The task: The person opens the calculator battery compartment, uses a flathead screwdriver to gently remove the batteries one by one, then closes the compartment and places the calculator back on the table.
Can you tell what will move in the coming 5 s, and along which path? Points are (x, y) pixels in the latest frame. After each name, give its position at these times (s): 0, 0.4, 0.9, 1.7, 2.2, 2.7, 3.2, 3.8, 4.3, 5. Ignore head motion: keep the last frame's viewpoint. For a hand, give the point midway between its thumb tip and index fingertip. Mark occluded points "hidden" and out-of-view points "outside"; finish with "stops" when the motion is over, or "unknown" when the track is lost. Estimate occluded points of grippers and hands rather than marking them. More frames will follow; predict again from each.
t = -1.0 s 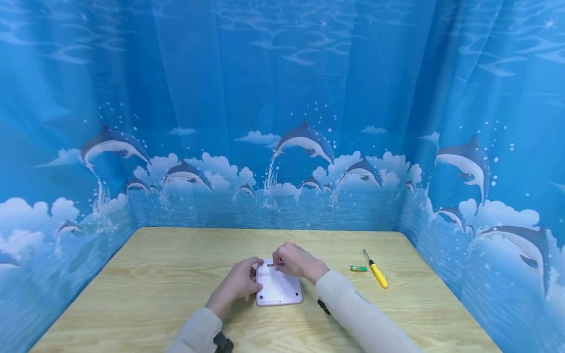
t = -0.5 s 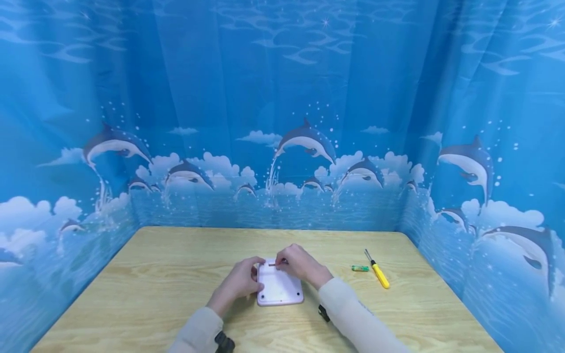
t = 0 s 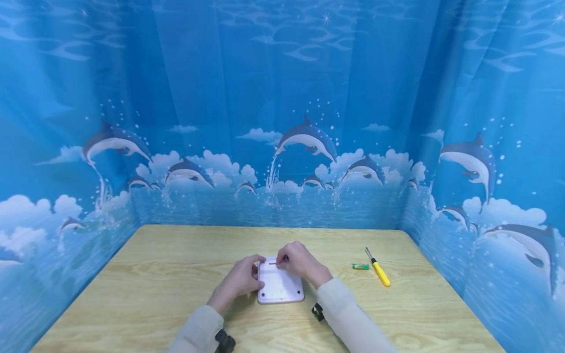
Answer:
right hand: (276, 266) (276, 266) (277, 266) (279, 267) (279, 269) (278, 269) (278, 269) (279, 268) (294, 260) (291, 267)

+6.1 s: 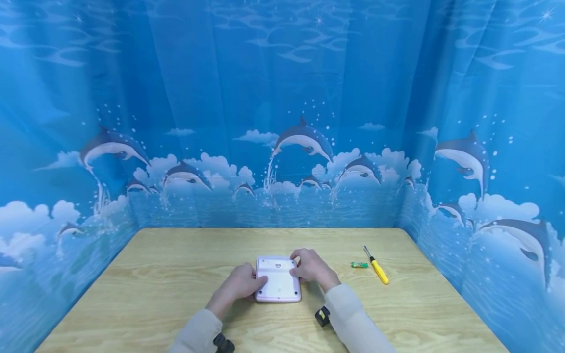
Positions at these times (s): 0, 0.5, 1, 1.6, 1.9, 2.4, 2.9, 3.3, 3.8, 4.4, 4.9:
pink and white calculator: (278, 279) (278, 277) (276, 273) (273, 268) (272, 266) (272, 266) (276, 265) (283, 263) (286, 267) (286, 268) (284, 272)
left hand: (262, 284) (263, 280) (261, 271) (260, 264) (263, 264) (260, 261) (268, 263) (279, 269) (283, 280) (287, 282) (273, 286)
right hand: (290, 267) (290, 267) (291, 267) (288, 272) (288, 273) (289, 257) (286, 241) (286, 244) (291, 251) stops

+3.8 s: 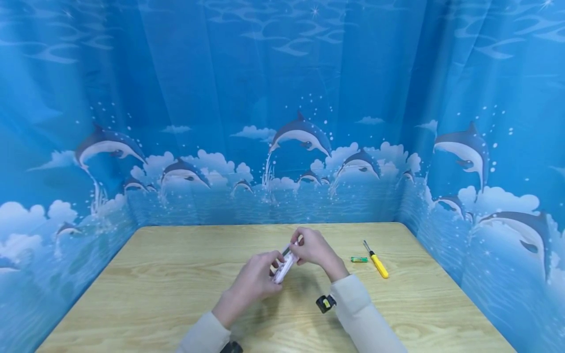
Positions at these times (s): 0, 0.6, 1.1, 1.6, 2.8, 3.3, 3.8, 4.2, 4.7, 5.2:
pink and white calculator: (285, 264) (285, 265) (283, 269) (282, 269) (275, 269) stops
left hand: (282, 277) (286, 278) (272, 283) (258, 282) (254, 262) stops

